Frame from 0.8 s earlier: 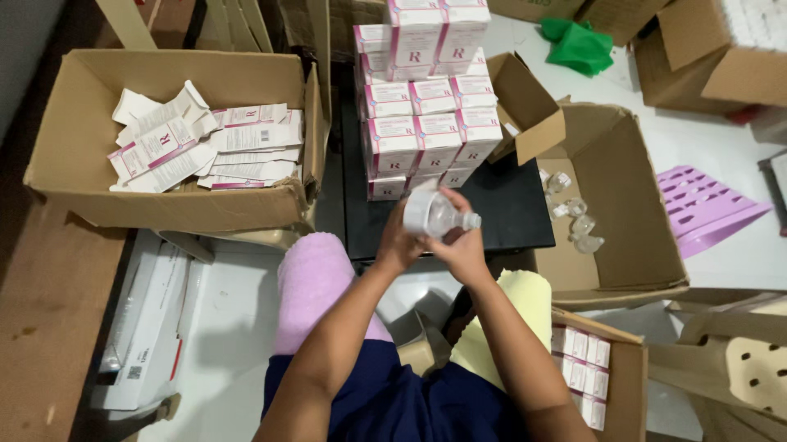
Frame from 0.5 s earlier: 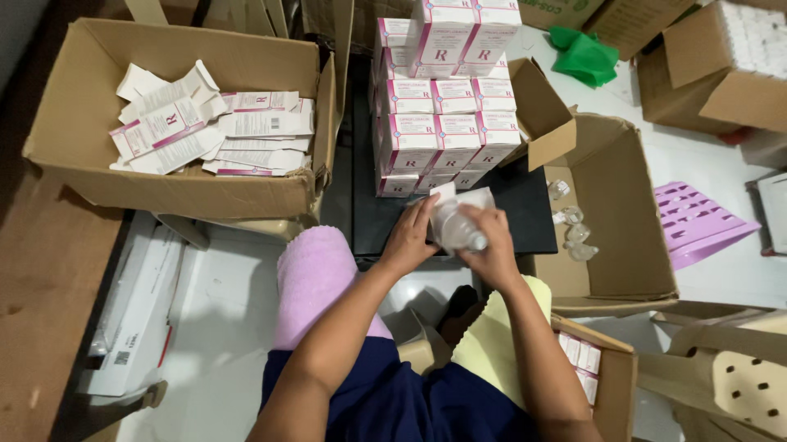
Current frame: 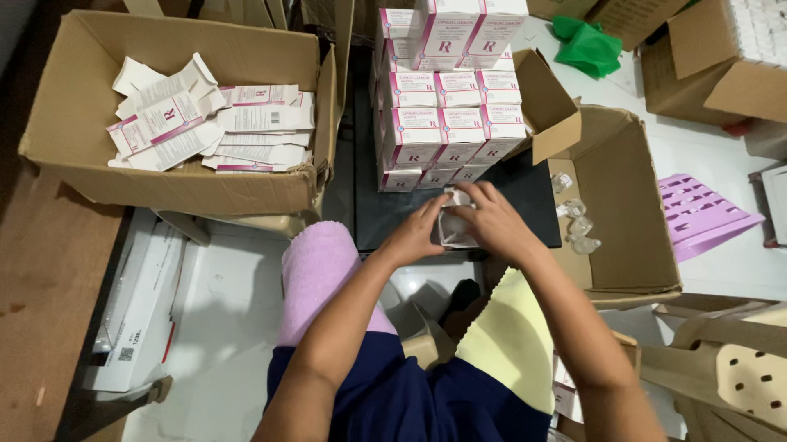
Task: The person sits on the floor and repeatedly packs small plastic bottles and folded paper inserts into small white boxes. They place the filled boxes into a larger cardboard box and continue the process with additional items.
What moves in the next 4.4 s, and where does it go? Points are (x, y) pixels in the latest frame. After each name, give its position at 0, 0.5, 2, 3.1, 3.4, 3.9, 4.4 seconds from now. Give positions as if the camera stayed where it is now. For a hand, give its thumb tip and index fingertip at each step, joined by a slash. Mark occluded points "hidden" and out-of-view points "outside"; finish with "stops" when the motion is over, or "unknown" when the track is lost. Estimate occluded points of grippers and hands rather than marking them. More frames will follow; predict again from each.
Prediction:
small white and pink box: (457, 222) (457, 216) (454, 219) (454, 218) (471, 218) (479, 59) (457, 50)
left hand: (446, 250)/(448, 193) (450, 247)/(446, 191) (454, 248)/(440, 190) (451, 240)/(432, 196) (462, 250)/(450, 201) (410, 98)/(397, 62) (415, 24)/outside
right hand: (467, 231)/(449, 207) (465, 230)/(453, 216) (459, 234)/(447, 209) (441, 243)/(448, 221) (472, 238)/(485, 214) (488, 83)/(501, 41) (509, 32)/outside

